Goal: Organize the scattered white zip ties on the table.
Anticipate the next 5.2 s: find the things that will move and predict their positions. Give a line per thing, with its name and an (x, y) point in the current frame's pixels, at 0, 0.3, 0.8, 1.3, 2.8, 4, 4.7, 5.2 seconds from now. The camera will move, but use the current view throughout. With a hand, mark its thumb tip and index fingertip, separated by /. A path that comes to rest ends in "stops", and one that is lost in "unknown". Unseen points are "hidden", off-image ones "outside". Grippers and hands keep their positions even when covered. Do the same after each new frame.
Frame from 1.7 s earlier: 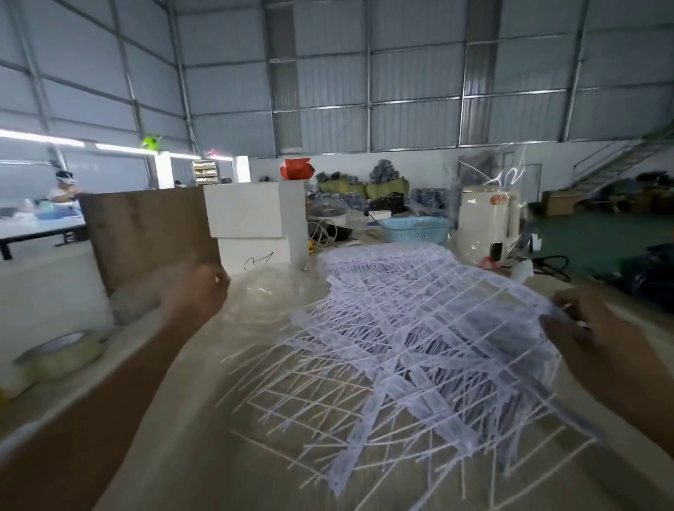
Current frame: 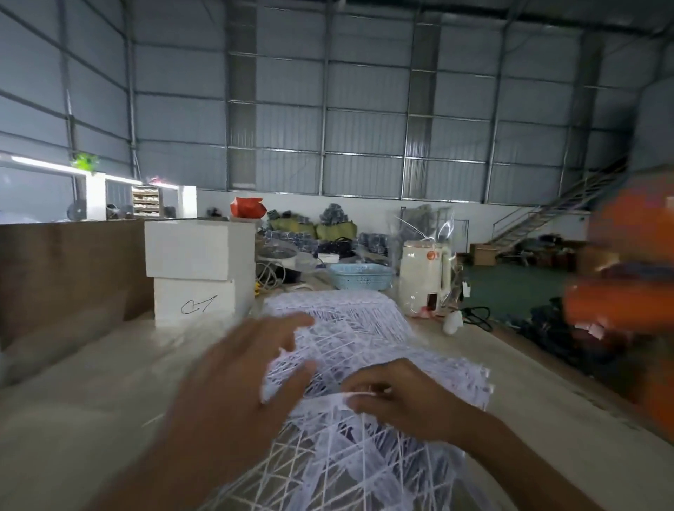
strip of white zip ties: (316, 405) (308, 380) (295, 400) (284, 390) (273, 416) (271, 446) (184, 382) (244, 421)
bunch of white zip ties: hidden hidden hidden hidden hidden hidden (417, 400) (393, 425)
left hand: (304, 352)/(305, 312) (328, 388)/(316, 381) (290, 394)/(297, 384) (299, 372)/(304, 374) (340, 394)/(351, 398) (332, 402)/(299, 450) (265, 345)/(275, 347) (316, 389)/(332, 378)
right hand: (348, 397)/(338, 393) (377, 382)/(370, 375) (401, 401)/(402, 409) (397, 406)/(403, 415) (393, 386)/(377, 392) (358, 435)/(362, 452) (411, 383)/(395, 388) (392, 423)/(389, 439)

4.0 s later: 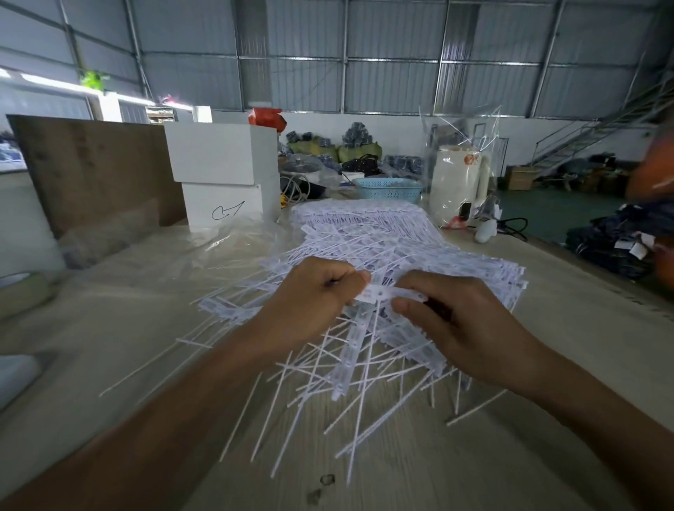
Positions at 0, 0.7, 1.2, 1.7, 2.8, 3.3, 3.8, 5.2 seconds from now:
strip of white zip ties: (311, 303) (224, 246) (284, 286) (294, 304) (303, 293) (299, 293) (319, 285) (308, 287)
bunch of white zip ties: hidden (456, 269) (429, 295) (446, 264) (433, 274) (450, 249) (448, 261) (447, 258)
left hand: (368, 271)/(338, 308) (300, 212)/(310, 220) (352, 258)/(368, 251) (371, 291)/(382, 275) (384, 293)/(384, 284) (382, 277)/(389, 253) (379, 293)/(377, 264) (389, 288)/(387, 259)
right hand: (396, 295)/(399, 311) (452, 254)/(434, 259) (429, 291)/(423, 310) (428, 258)/(412, 287) (426, 281)/(419, 261) (431, 249)/(426, 278) (406, 267)/(429, 295) (402, 282)/(404, 306)

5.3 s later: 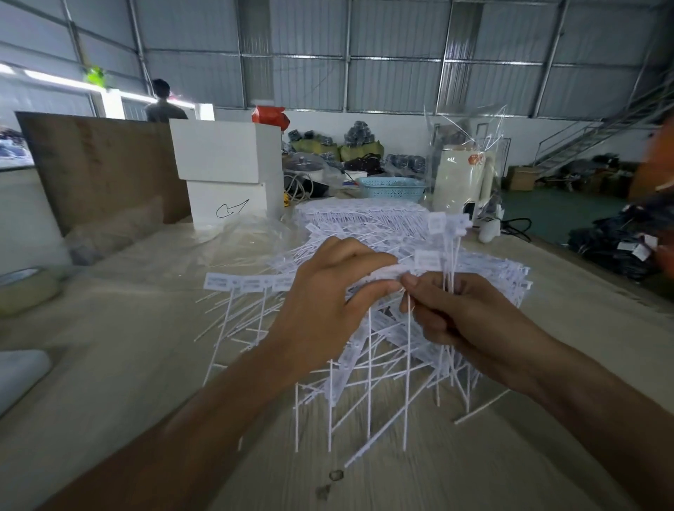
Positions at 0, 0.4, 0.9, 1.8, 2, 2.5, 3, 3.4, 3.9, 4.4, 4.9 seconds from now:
strip of white zip ties: (314, 282) (318, 288) (321, 281) (327, 282) (324, 281) (317, 273) (338, 279) (337, 279) (337, 279) (320, 266) (338, 272)
bunch of white zip ties: (449, 261) (434, 273) (438, 267) (437, 281) (441, 280) (461, 249) (439, 278) (428, 286) (442, 279) (476, 254) (475, 261)
left hand: (393, 282)/(393, 257) (380, 274)/(389, 259) (368, 286)/(381, 267) (369, 287)/(389, 288) (371, 283)/(386, 287) (386, 279)/(389, 255) (375, 285)/(374, 267) (359, 283)/(380, 285) (378, 277)/(387, 286) (371, 272)/(380, 248) (393, 276)/(393, 261)
right hand: (410, 275)/(405, 309) (399, 281)/(386, 306) (414, 262)/(397, 301) (432, 278)/(427, 308) (434, 280)/(424, 296) (428, 249)/(412, 289) (405, 275)/(417, 318) (405, 292)/(438, 324) (428, 275)/(452, 315) (454, 255)/(457, 297) (435, 250)/(412, 276)

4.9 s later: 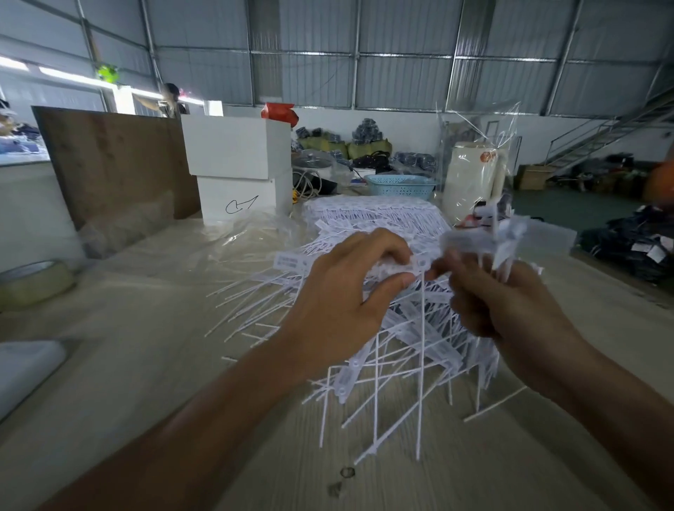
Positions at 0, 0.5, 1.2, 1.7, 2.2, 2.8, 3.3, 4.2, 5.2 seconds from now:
strip of white zip ties: (353, 268) (380, 273) (367, 284) (372, 294) (380, 295) (383, 287) (374, 295) (352, 276) (399, 293)
bunch of white zip ties: (495, 258) (483, 273) (463, 280) (431, 295) (467, 270) (447, 280) (450, 278) (472, 271) (475, 279)
left hand: (408, 273)/(409, 258) (392, 280)/(411, 251) (395, 281)/(406, 278) (367, 297)/(378, 309) (405, 297)/(418, 268) (376, 285)/(396, 274) (397, 293)/(400, 297) (351, 285)/(368, 268) (384, 290)/(393, 277)
right hand: (454, 246)/(428, 273) (435, 268)/(450, 308) (436, 288)/(440, 322) (407, 303)/(417, 341) (438, 271)/(433, 307) (424, 278)/(431, 323) (435, 294)/(443, 309) (446, 270)/(462, 308) (431, 283)/(450, 311)

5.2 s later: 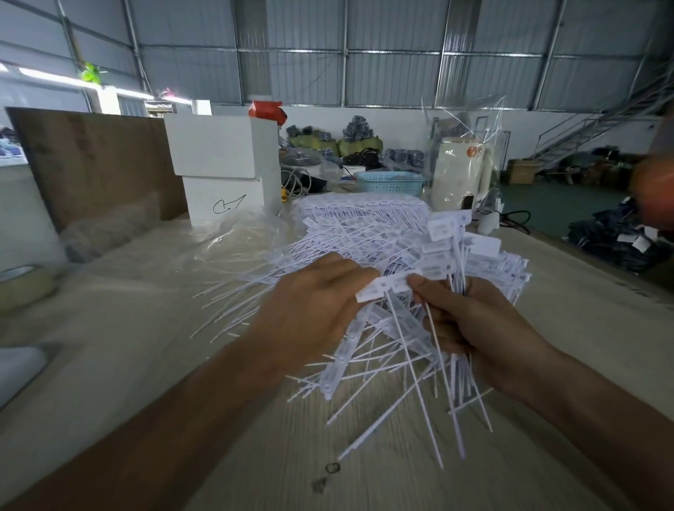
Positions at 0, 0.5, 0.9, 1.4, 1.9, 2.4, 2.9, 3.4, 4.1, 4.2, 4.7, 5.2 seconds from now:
strip of white zip ties: (381, 289) (374, 283) (288, 231) (389, 257) hidden hidden hidden hidden hidden hidden hidden hidden
bunch of white zip ties: (455, 272) (457, 262) (490, 245) (437, 262) (480, 214) (413, 200) (368, 221) (134, 185) (185, 246) (183, 245) (217, 230) (225, 229)
clear plastic bag: (230, 244) (230, 244) (230, 244) (230, 244) (230, 244) (230, 244) (230, 244) (230, 244) (206, 238) (206, 242) (218, 246) (218, 246)
left hand: (366, 286)/(375, 272) (383, 279)/(384, 316) (288, 230)/(312, 251) (362, 264)/(380, 258) (423, 289)/(424, 282) (394, 271)/(401, 304) (371, 258)/(384, 280) (145, 211)/(165, 233) (191, 264)/(204, 281) (190, 268)/(199, 273) (211, 244)/(205, 242) (268, 249)/(270, 262)
right hand: (412, 277)/(431, 305) (419, 274)/(448, 313) (455, 242)/(454, 284) (404, 275)/(409, 307) (437, 206)/(420, 225) (389, 189)/(370, 237) (349, 213)/(329, 261) (249, 259)/(233, 229) (180, 161)/(199, 183) (176, 177)/(197, 197) (200, 192)/(196, 179) (400, 248)/(397, 240)

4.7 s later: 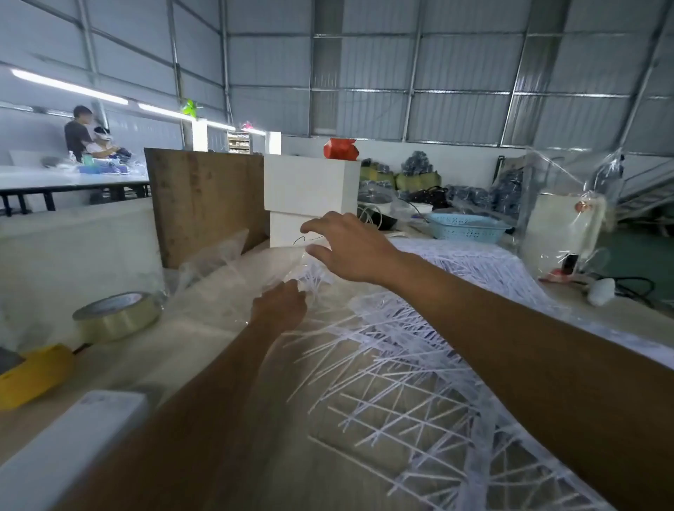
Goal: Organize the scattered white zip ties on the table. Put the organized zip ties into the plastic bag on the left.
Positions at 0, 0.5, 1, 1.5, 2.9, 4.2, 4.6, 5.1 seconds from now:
bunch of white zip ties: (311, 278) (330, 287) (363, 302) stops
strip of white zip ties: hidden hidden (612, 354) (568, 307) (464, 375) (421, 452) (440, 441) (405, 438)
left hand: (300, 291)/(292, 287) (385, 321)/(382, 335) (471, 424)/(450, 395) (527, 432)/(499, 381) (441, 404)/(435, 360) (579, 420)/(577, 405) (596, 419)/(589, 407) (561, 407)/(577, 395)
right hand: (309, 245)/(304, 229) (537, 336)/(528, 323) (607, 369)/(601, 353) (656, 288)/(641, 284) (620, 430)/(603, 420) (615, 408)/(603, 411) (626, 387)/(619, 390) (645, 374)/(620, 357)

